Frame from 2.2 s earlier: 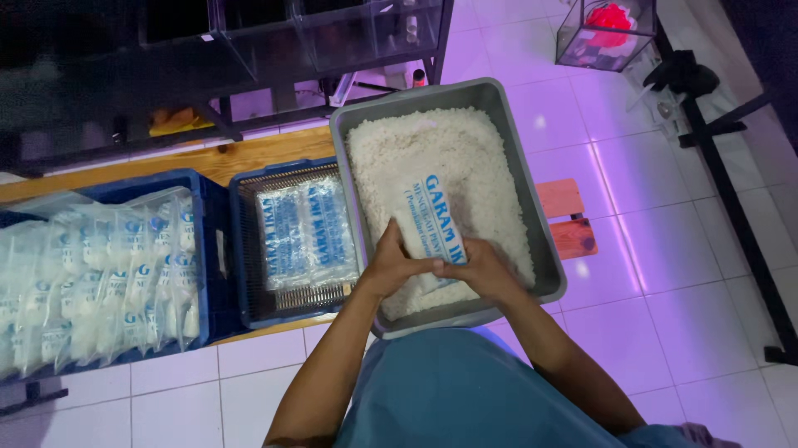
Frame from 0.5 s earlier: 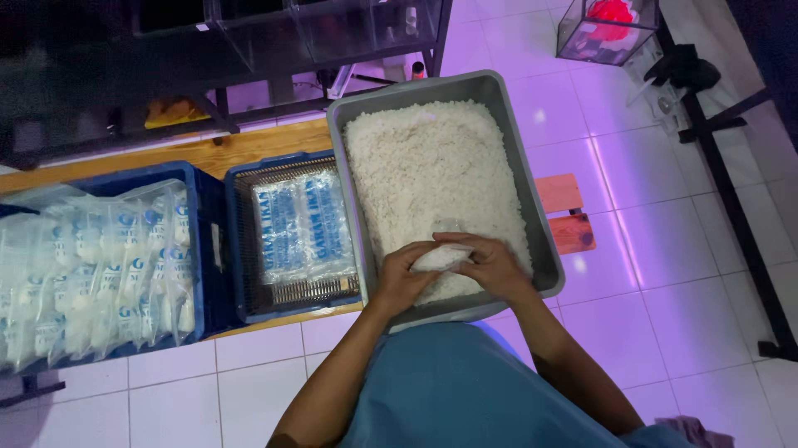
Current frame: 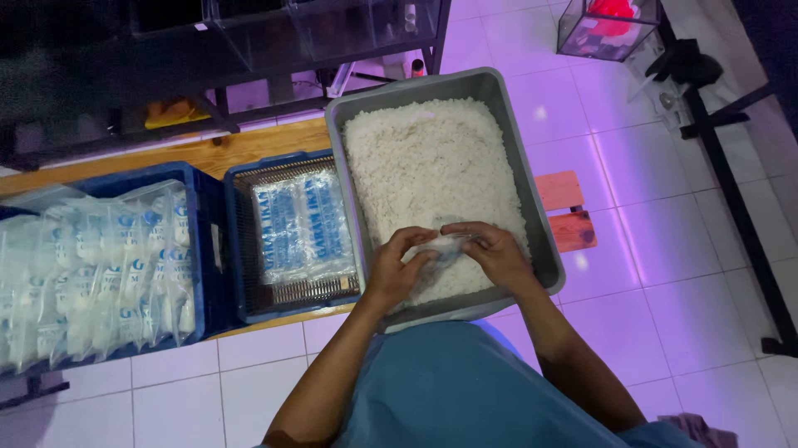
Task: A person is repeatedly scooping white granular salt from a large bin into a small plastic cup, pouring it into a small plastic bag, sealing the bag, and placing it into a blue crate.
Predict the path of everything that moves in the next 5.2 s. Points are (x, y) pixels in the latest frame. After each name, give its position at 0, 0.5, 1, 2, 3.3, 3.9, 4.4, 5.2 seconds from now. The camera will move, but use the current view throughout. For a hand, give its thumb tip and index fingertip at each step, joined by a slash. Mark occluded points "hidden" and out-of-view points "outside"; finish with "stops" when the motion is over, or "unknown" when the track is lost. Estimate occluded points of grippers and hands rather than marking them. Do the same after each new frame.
salt-filled clear zip bag with blue lettering: (445, 246) (447, 250) (444, 256) (443, 261) (450, 259) (467, 254) (312, 286) (180, 292)
left hand: (434, 250)/(429, 231) (429, 244)/(430, 240) (421, 250)/(422, 249) (425, 256)/(424, 255) (431, 255)/(433, 260) (471, 258)/(448, 199) (317, 303)/(314, 289) (164, 304)/(161, 291)
right hand: (458, 242)/(448, 227) (464, 233)/(462, 231) (465, 249)/(469, 247) (467, 248)/(466, 250) (444, 257)/(442, 247) (436, 281)/(440, 259) (295, 323)/(296, 284) (193, 353)/(204, 333)

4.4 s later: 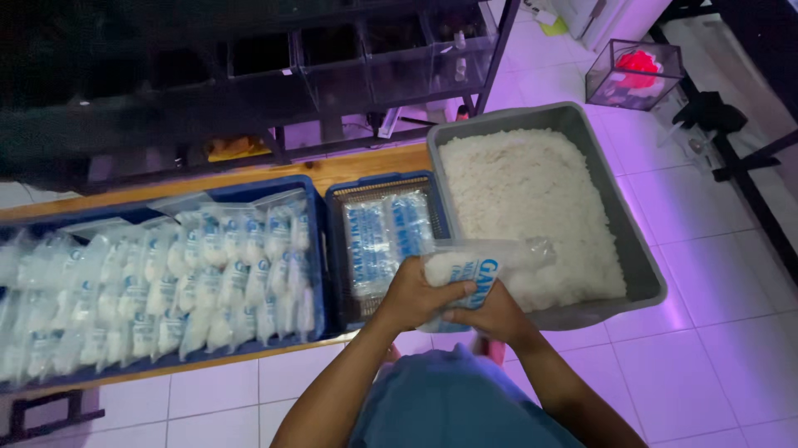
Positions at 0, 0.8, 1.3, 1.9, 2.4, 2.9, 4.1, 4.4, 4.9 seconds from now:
salt-filled clear zip bag with blue lettering: (463, 279) (342, 282) (203, 307) (101, 302) (73, 283) outside (13, 226) (17, 233) hidden
left hand: (477, 290)/(471, 279) (344, 287)/(338, 276) (169, 342)/(173, 316) (88, 334)/(93, 307) (59, 312)/(60, 292) outside (13, 243)/(18, 227) (19, 243)/(26, 232) outside/(29, 248)
right hand: (440, 316)/(439, 280) (344, 343)/(347, 326) (202, 362)/(202, 342) (99, 351)/(111, 324) (84, 325)/(82, 301) outside/(0, 280) (8, 249)/(32, 235) (7, 249)/(17, 231) (34, 244)/(34, 238)

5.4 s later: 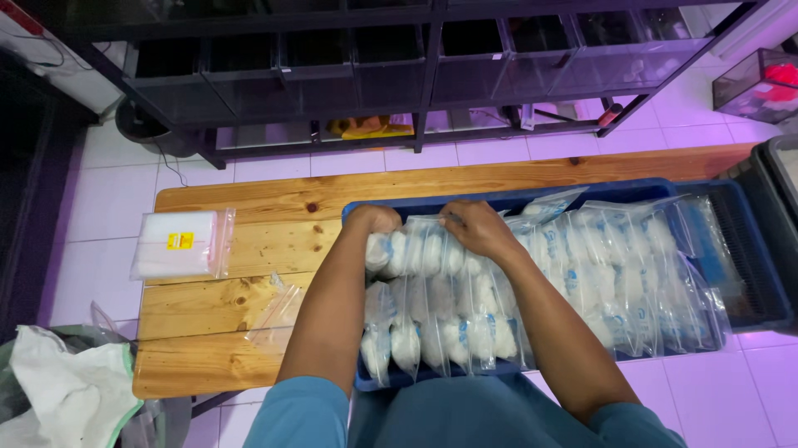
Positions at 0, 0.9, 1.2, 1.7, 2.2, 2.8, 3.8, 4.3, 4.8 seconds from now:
left hand: (400, 227)/(396, 236) (405, 233)/(393, 228) (408, 241)/(395, 236) (408, 241)/(396, 235) (410, 241)/(401, 239) (402, 232)/(399, 236) (644, 288)/(652, 269) (677, 290)/(685, 276) (743, 265)/(748, 248)
right hand: (444, 224)/(441, 222) (445, 226)/(442, 222) (446, 227)/(443, 222) (448, 224)/(445, 220) (445, 225)/(442, 221) (452, 227)/(444, 215) (646, 283)/(640, 280) (700, 294)/(700, 288) (747, 268)/(744, 259)

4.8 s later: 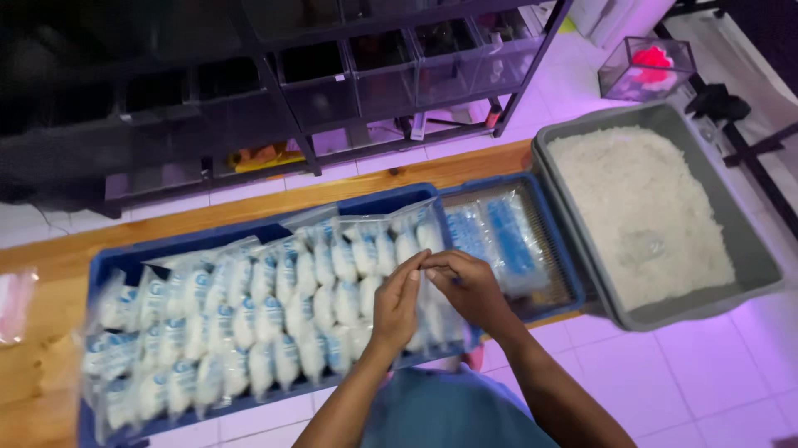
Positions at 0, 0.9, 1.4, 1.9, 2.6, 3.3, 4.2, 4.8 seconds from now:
clear zip bag with blue lettering: hidden (523, 221) (523, 221) (523, 221) (523, 250) (505, 267) (519, 278) (584, 262)
left hand: (414, 270)/(426, 251) (502, 244)/(503, 232) (508, 252)/(506, 235) (508, 259)/(509, 246) (526, 278)/(517, 262) (509, 255)/(504, 254) (520, 286)/(518, 266) (575, 289)/(588, 228)
right hand: (428, 271)/(421, 263) (499, 267)/(490, 250) (500, 247)/(495, 240) (497, 272)/(504, 255) (521, 243)/(516, 245) (502, 280)/(502, 248) (527, 296)/(521, 267) (591, 277)/(588, 245)

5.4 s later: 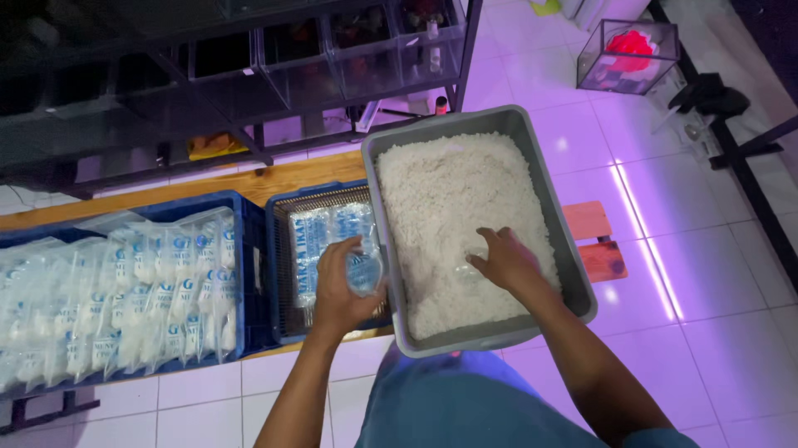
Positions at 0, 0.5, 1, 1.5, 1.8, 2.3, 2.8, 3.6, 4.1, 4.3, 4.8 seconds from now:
clear zip bag with blue lettering: (363, 273) (357, 274) (363, 300) (424, 284) (455, 266) (459, 264) (439, 273) (460, 266) (458, 263) (449, 267) (431, 272)
small clear plastic cup: (473, 269) (466, 277) (450, 251) (466, 263) (495, 224) (479, 255) (484, 244) (503, 236) (481, 254) (495, 215) (468, 281)
left hand: (383, 283)/(361, 239) (390, 282)/(364, 242) (403, 306)/(368, 268) (444, 290)/(417, 255) (472, 273)/(446, 240) (476, 273)/(450, 236) (458, 284)/(425, 239) (465, 286)/(446, 231) (469, 280)/(446, 228) (458, 284)/(436, 232) (446, 286)/(420, 239)
right hand: (473, 259)/(481, 232) (454, 287)/(451, 260) (445, 255)/(434, 235) (471, 255)/(464, 235) (503, 219)/(501, 190) (480, 269)/(473, 231) (490, 248)/(478, 230) (513, 236)/(514, 204) (484, 269)/(475, 231) (496, 222)/(496, 192) (465, 284)/(461, 265)

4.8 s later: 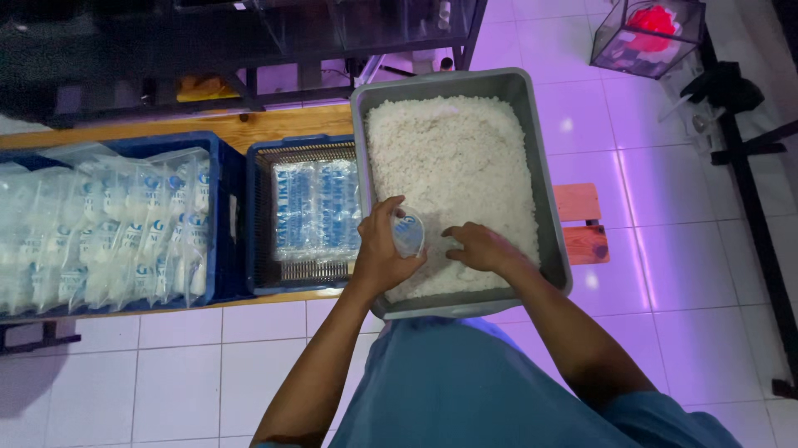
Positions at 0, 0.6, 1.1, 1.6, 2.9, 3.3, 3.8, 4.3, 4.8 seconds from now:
clear zip bag with blue lettering: (407, 234) (442, 222) (432, 220) (407, 231) (424, 227) (415, 230) (428, 230) (435, 233) (438, 237)
small clear plastic cup: (449, 250) (483, 199) (489, 170) (449, 190) (480, 168) (450, 228) (479, 204) (459, 218) (497, 185)
left hand: (423, 251)/(401, 200) (453, 244)/(436, 185) (442, 238)/(422, 187) (425, 238)/(392, 197) (445, 238)/(412, 190) (434, 245)/(403, 198) (448, 246)/(418, 199) (448, 248)/(426, 202) (439, 256)/(431, 217)
right hand: (445, 252)/(444, 233) (483, 204)/(495, 164) (484, 186)/(497, 145) (445, 197)/(448, 175) (473, 175)/(481, 145) (450, 228)/(443, 210) (495, 199)/(499, 170) (462, 228)/(455, 189) (499, 177)/(501, 149)

